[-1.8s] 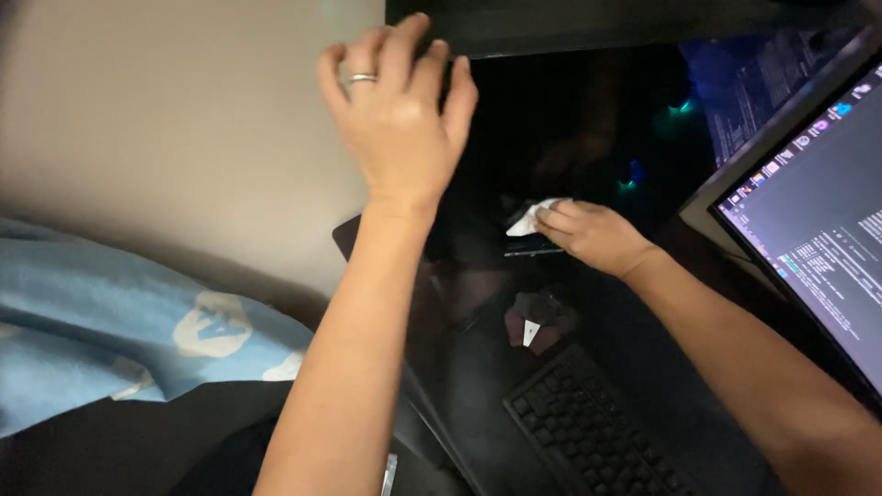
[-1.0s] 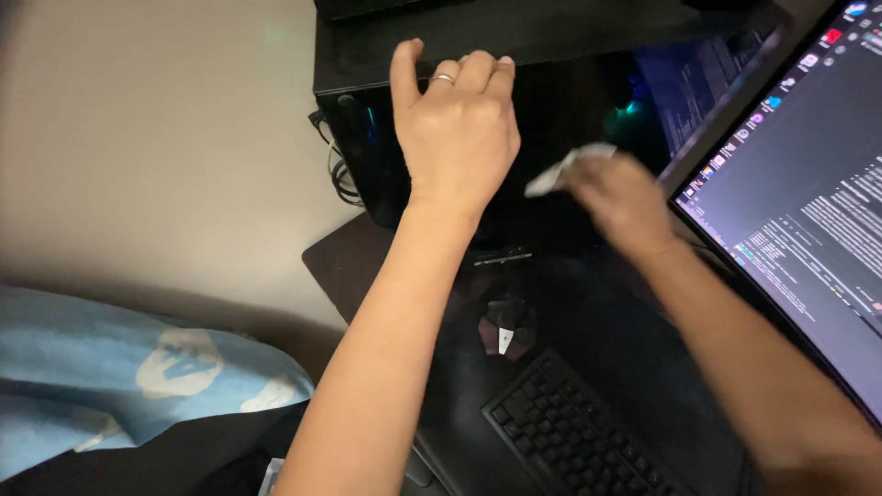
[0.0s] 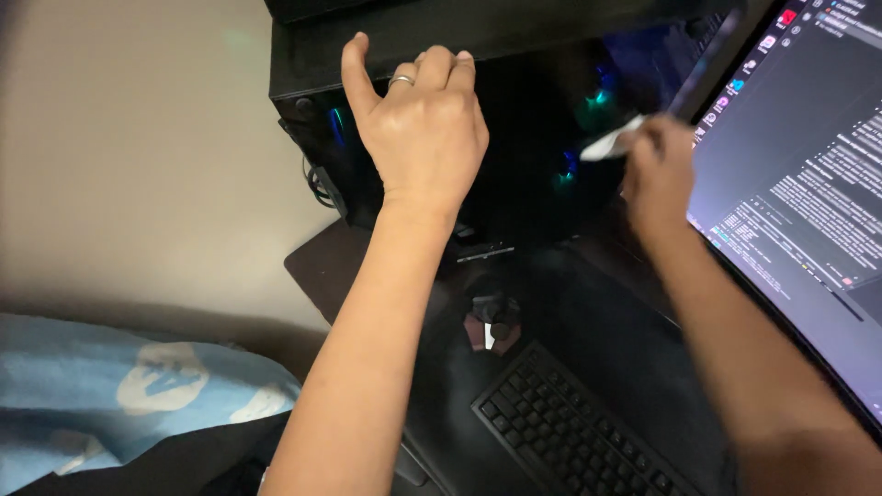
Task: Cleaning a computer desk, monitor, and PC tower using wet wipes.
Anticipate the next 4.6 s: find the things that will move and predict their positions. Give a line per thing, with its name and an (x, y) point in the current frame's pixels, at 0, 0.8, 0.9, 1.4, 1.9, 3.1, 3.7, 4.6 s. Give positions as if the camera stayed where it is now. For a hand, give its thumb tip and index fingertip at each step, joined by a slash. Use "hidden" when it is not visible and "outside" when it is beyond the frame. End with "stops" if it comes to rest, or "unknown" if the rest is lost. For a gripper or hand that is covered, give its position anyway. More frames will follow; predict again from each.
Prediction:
white wet wipe: (612, 141) (480, 227) (480, 217) (502, 157) (539, 83) (606, 288) (543, 307) (483, 285)
left hand: (450, 66)/(457, 61) (465, 69)/(475, 60) (468, 67)/(477, 61) (468, 82)/(487, 69) (474, 51)/(479, 46) (564, 263)/(595, 251) (453, 346)/(460, 328) (489, 370)/(491, 337)
right hand: (636, 146)/(633, 136) (496, 231)/(492, 214) (495, 230)/(490, 217) (513, 169)/(520, 147) (535, 118)/(552, 80) (628, 229)/(583, 229) (546, 307)/(545, 295) (481, 316)/(471, 299)

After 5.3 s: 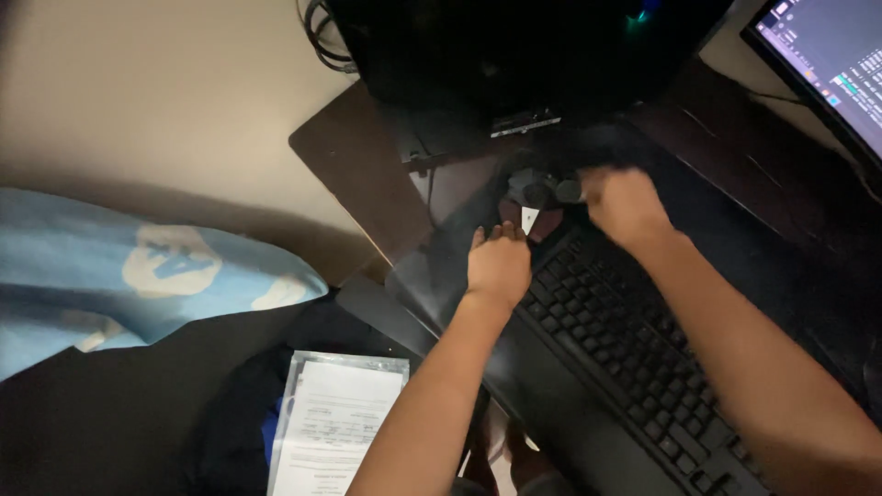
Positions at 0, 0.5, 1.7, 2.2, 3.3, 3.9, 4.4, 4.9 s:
white wet wipe: (526, 179) (531, 187) (411, 229) (555, 314) outside outside hidden hidden
left hand: (520, 259)/(518, 231) (528, 259)/(520, 237) (343, 264)/(348, 251) (447, 277)/(456, 266) outside outside outside outside
right hand: (588, 207)/(572, 204) (555, 208)/(548, 193) (412, 253)/(390, 233) (578, 302)/(560, 294) outside outside outside outside

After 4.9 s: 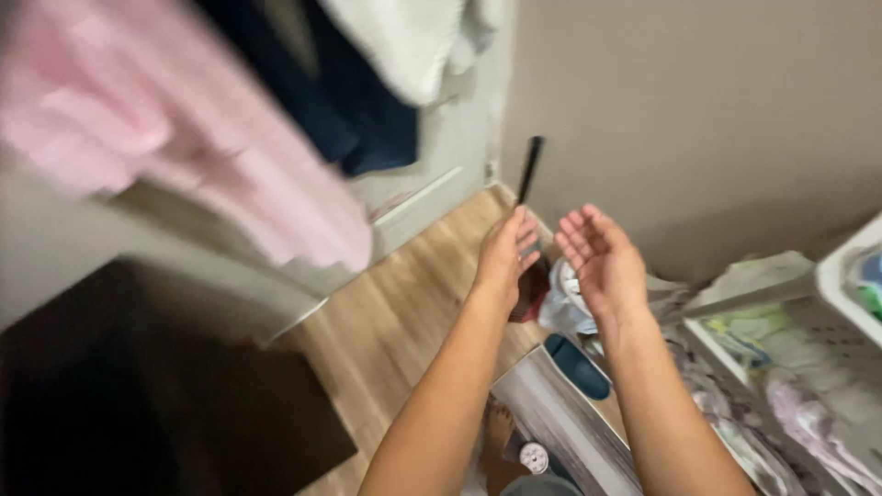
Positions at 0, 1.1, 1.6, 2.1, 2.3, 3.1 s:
left hand: (521, 214)/(525, 213) outside outside outside outside outside
right hand: (604, 225)/(589, 215) outside outside outside outside outside

